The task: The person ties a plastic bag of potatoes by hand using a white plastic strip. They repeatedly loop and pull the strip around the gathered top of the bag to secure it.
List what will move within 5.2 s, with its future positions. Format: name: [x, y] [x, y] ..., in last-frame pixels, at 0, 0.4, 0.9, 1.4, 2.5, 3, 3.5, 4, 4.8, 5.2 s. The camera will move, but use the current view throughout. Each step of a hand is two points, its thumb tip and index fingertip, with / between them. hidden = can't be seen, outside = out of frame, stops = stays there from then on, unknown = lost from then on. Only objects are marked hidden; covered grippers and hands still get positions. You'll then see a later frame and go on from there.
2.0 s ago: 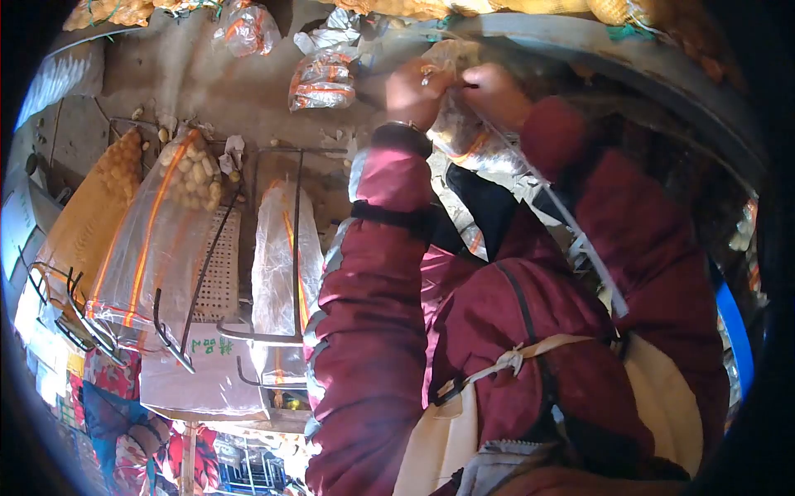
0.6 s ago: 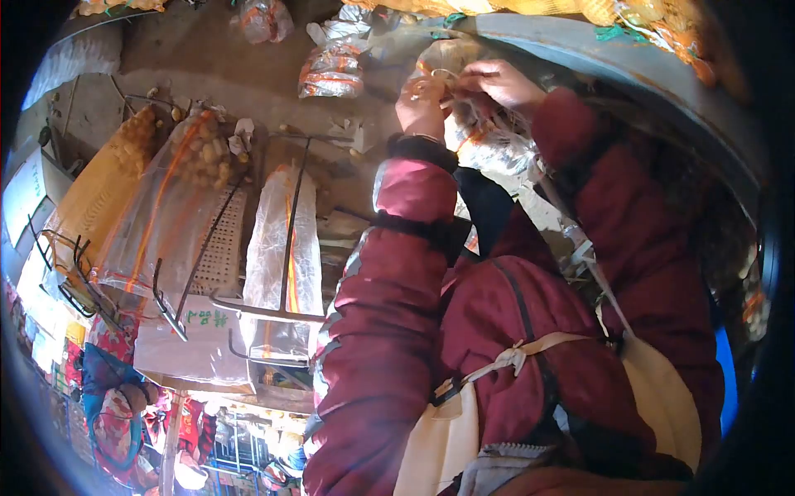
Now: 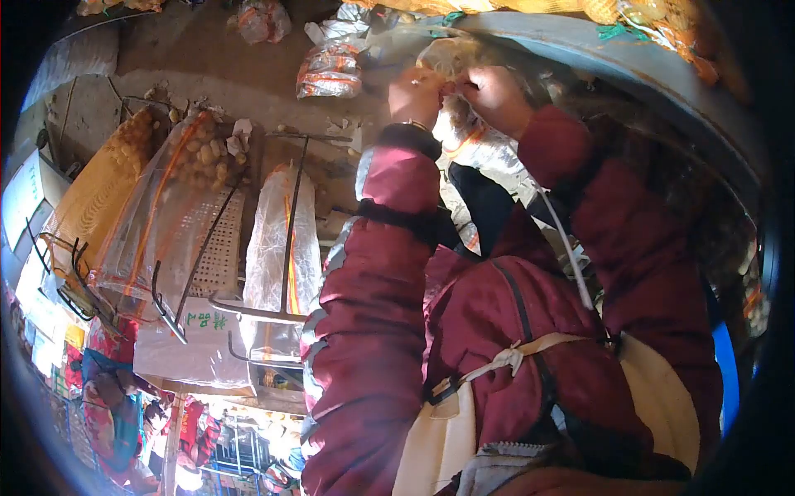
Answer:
white plastic strip: [542, 192] [488, 180] [518, 198] [542, 189] [535, 197] [527, 196] [491, 89] [541, 83] [466, 42] [471, 32]
clear plastic bag of potatoes: [466, 114] [463, 109] [465, 103] [466, 109] [468, 98] [470, 102] [472, 102] [469, 98] [466, 105] [464, 106]
left hand: [447, 97]/[444, 80] [438, 78]/[432, 81] [443, 79]/[430, 81] [439, 78]/[441, 82] [441, 77]/[438, 80] [442, 78]/[438, 78] [438, 78]/[436, 81] [439, 77]/[437, 81] [438, 87]/[434, 83] [435, 88]/[431, 84]
right hand: [457, 86]/[464, 85] [455, 95]/[450, 95] [455, 111]/[440, 94] [454, 89]/[459, 86] [459, 107]/[465, 114] [460, 106]/[459, 99] [513, 98]/[507, 93] [459, 116]/[459, 108] [445, 83]/[456, 84] [443, 72]/[446, 69]

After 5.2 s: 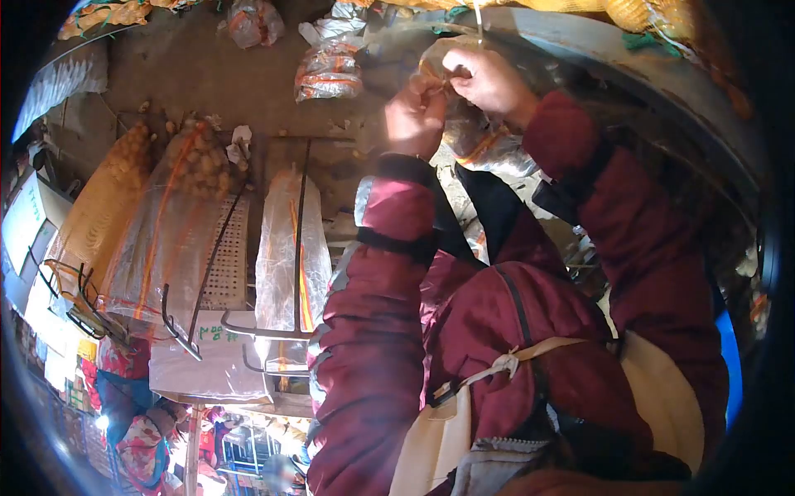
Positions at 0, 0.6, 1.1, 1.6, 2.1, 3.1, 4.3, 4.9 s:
white plastic strip: [479, 31] [481, 31] [475, 26] [471, 87] [553, 46] [448, 57] [435, 91] [389, 105]
clear plastic bag of potatoes: [475, 112] [471, 107] [473, 112] [472, 109] [475, 106] [498, 117] [481, 105] [477, 104]
left hand: [443, 93]/[438, 88] [443, 85]/[438, 82] [444, 90]/[440, 86] [452, 91]/[444, 87] [451, 91]/[448, 90] [465, 74]/[455, 66] [378, 96]/[392, 111] [329, 117]/[338, 125]
right hand: [451, 76]/[454, 72] [455, 82]/[455, 80] [454, 76]/[466, 88] [456, 73]/[471, 82] [472, 70]/[468, 76] [457, 68]/[469, 83] [497, 84]/[487, 78] [516, 85]/[507, 93]

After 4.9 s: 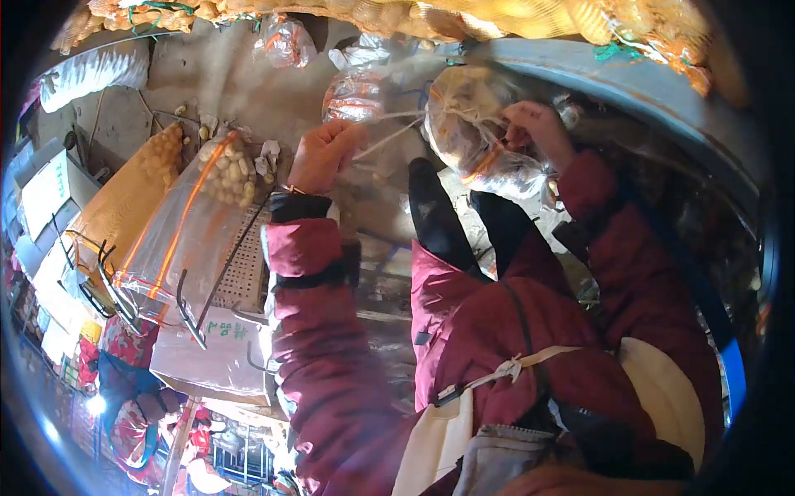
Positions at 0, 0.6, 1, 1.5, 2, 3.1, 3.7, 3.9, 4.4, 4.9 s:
white plastic strip: [397, 124] [351, 127] [373, 156] [499, 143] [504, 115] [543, 124] [546, 118] [550, 122] [540, 163] [542, 171]
clear plastic bag of potatoes: [478, 128] [479, 124] [475, 126] [488, 130] [494, 128] [514, 135] [512, 137] [509, 137] [506, 133] [503, 134]
left hand: [347, 131]/[354, 139] [265, 107]/[267, 137] [293, 146]/[334, 188] [478, 205]/[487, 197] [491, 148]/[490, 148] [509, 151]/[499, 151] [509, 166]/[496, 162] [508, 160]/[495, 162] [496, 156]/[488, 153] [503, 158]/[492, 151]
right hand: [513, 110]/[506, 118] [515, 93]/[514, 109] [492, 119]/[490, 145] [513, 169]/[512, 176] [530, 138]/[532, 145] [567, 149]/[566, 148] [574, 142]/[573, 142] [578, 139]/[575, 139] [542, 169]/[545, 180] [545, 186]/[550, 196]

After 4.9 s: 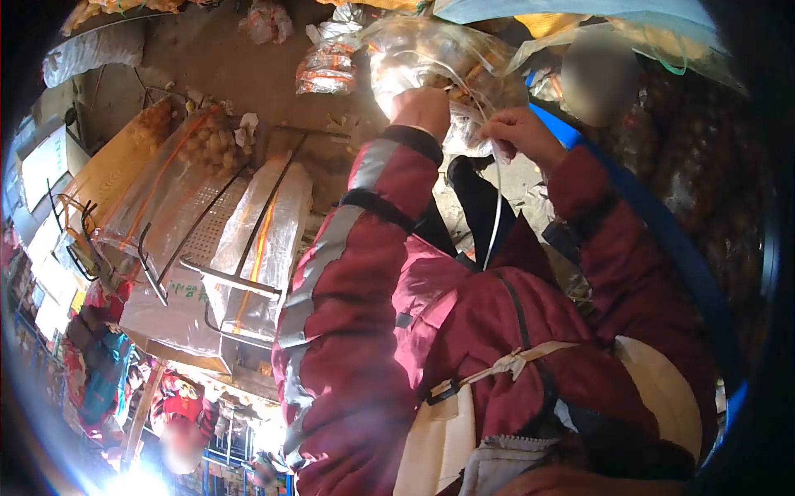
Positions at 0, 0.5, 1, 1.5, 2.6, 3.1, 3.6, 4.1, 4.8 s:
white plastic strip: [482, 114] [523, 135] [459, 76] [438, 58] [468, 78] [482, 99] [444, 59] [423, 65] [496, 107]
left hand: [440, 104]/[431, 100] [445, 98]/[436, 93] [451, 107]/[451, 105] [447, 98]/[442, 108] [455, 104]/[446, 111] [455, 97]/[448, 98] [440, 86]/[449, 109] [461, 97]/[457, 108] [438, 136]/[440, 139]
right hand: [486, 130]/[493, 143] [521, 136]/[522, 146] [468, 87]/[464, 84] [463, 99]/[457, 99] [451, 102]/[452, 102] [452, 103]/[451, 100] [451, 103]/[451, 107] [466, 104]/[466, 105] [540, 130]/[540, 141]

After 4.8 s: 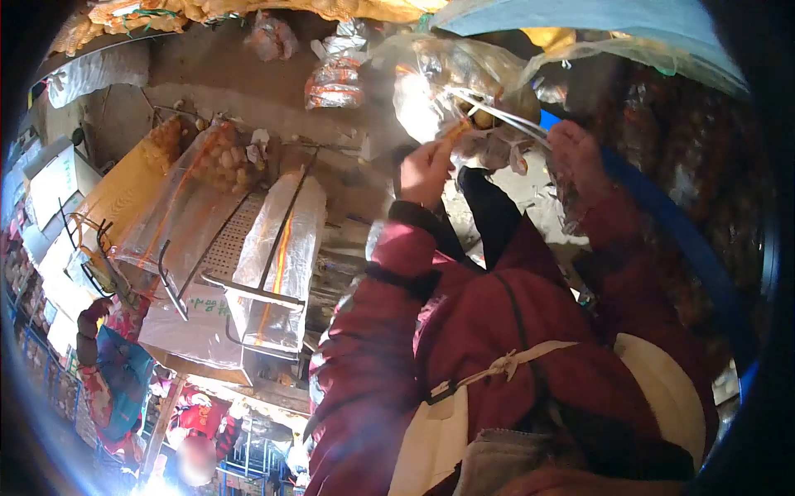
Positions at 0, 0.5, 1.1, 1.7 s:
white plastic strip: [503, 115] [427, 166] [513, 101] [494, 115]
left hand: [450, 147]/[452, 149] [457, 128]/[461, 124] [457, 110]/[449, 102] [524, 152]/[524, 167]
right hand: [546, 135]/[546, 145] [467, 180]/[467, 181] [560, 124]/[559, 130] [523, 139]/[514, 133]

